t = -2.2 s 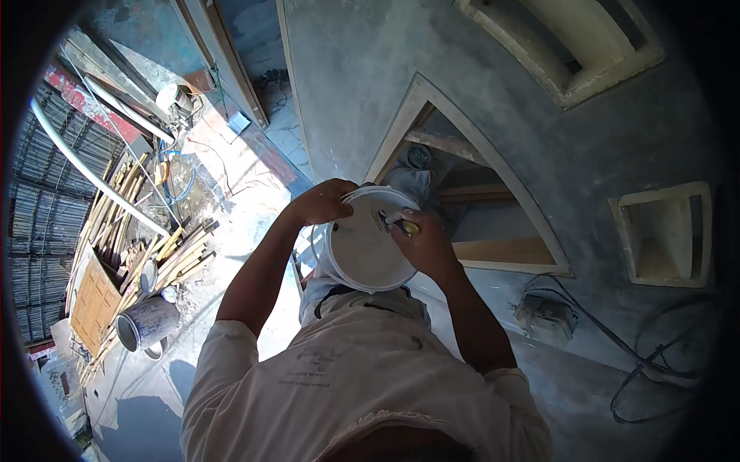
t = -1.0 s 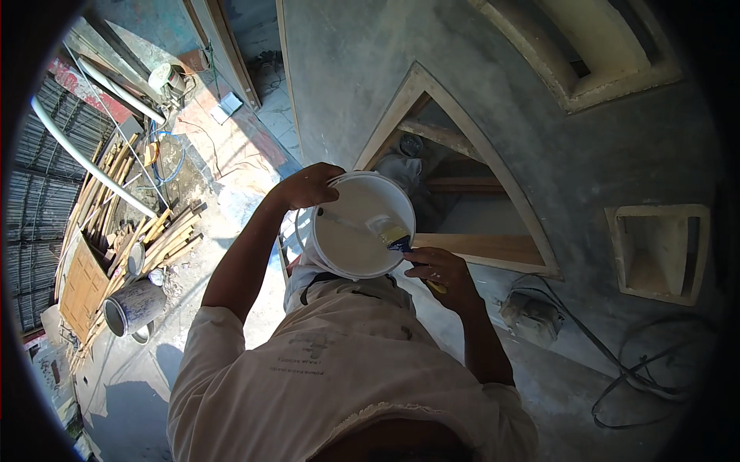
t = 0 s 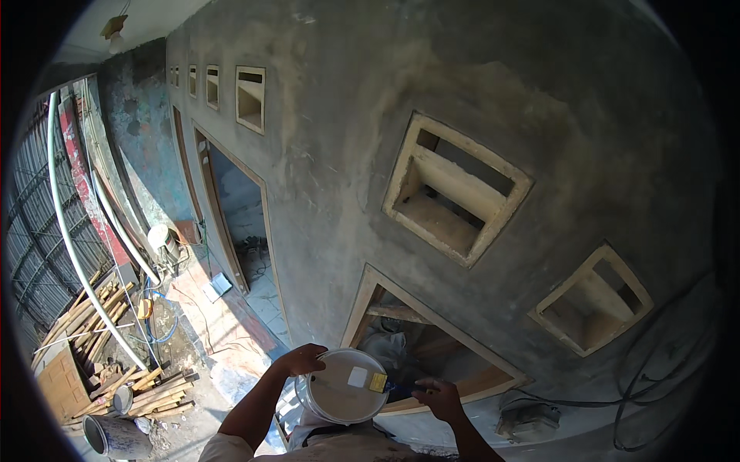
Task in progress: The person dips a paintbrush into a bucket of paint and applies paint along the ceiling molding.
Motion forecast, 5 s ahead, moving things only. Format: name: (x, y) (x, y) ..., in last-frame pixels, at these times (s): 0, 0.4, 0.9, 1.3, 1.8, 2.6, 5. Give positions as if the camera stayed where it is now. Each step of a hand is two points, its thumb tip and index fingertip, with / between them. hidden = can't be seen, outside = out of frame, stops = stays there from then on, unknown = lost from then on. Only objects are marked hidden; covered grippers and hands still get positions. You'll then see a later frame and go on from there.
white paint bucket: (346, 387) (343, 378) (342, 351) (350, 347) (354, 353) hidden hidden
blue-handled paintbrush: (390, 386) (390, 383) (377, 379) (386, 380) (618, 324) hidden hidden
left hand: (322, 368)/(330, 360) (321, 362)/(325, 355) (305, 354)/(315, 346) (312, 351)/(321, 344) (312, 350)/(321, 343) (304, 344)/(310, 338) (334, 351)/(336, 344)
right hand: (414, 395)/(418, 386) (404, 391)/(405, 378) (392, 391)/(388, 380) (400, 394)/(397, 384) (629, 360)/(611, 369) unknown

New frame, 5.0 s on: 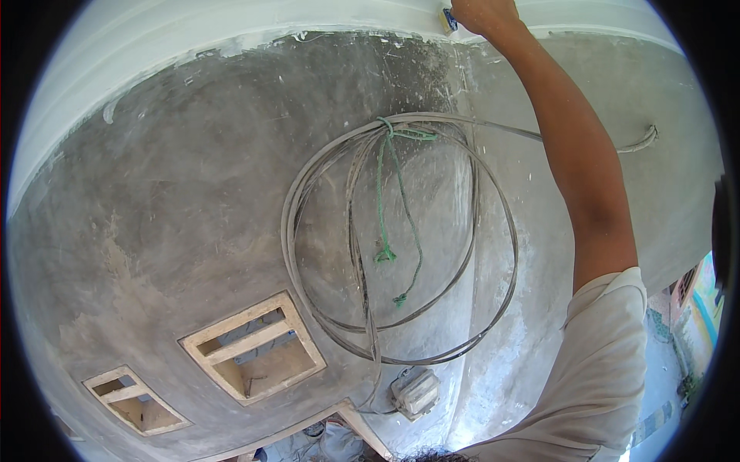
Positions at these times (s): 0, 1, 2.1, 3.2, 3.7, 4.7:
blue-handled paintbrush: (449, 18) (372, 6) outside (245, 2) (259, 18) (478, 28)
right hand: (458, 2)/outside outside outside outside outside (515, 38)/(498, 25)

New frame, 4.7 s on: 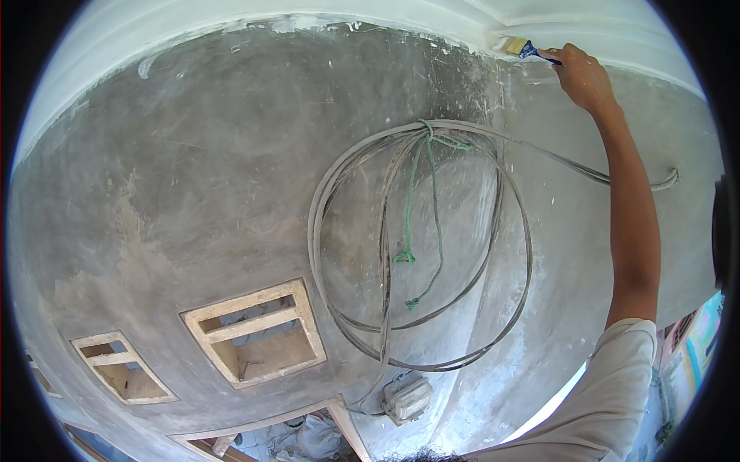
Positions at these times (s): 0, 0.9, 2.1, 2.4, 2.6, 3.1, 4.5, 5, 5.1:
blue-handled paintbrush: (526, 49) (85, 82) (502, 68) (423, 39) (370, 44) (480, 59) (420, 34) (531, 46) (526, 45)
right hand: (560, 64)/(546, 48) outside (502, 85)/(503, 84) (428, 72)/(428, 64) (406, 82)/(402, 69) (476, 83)/(480, 78) (453, 59)/(448, 47) (554, 50)/(553, 49) (543, 44)/(547, 45)

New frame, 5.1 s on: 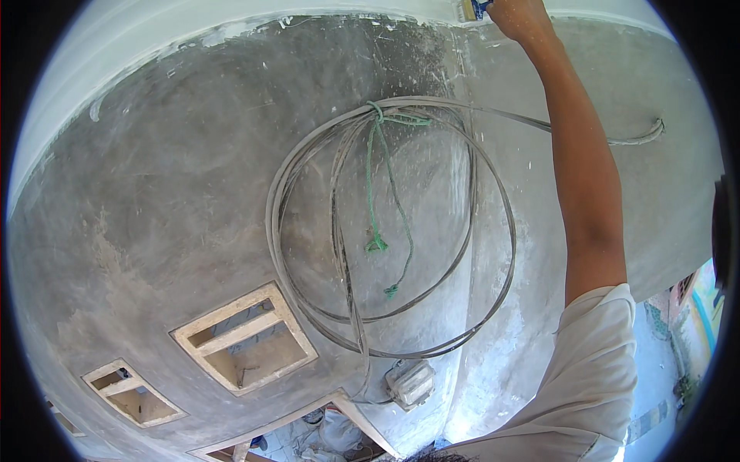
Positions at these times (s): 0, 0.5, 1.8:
blue-handled paintbrush: (476, 8) hidden (307, 366)
right hand: (495, 4)/(500, 5) outside (375, 398)/(361, 381)

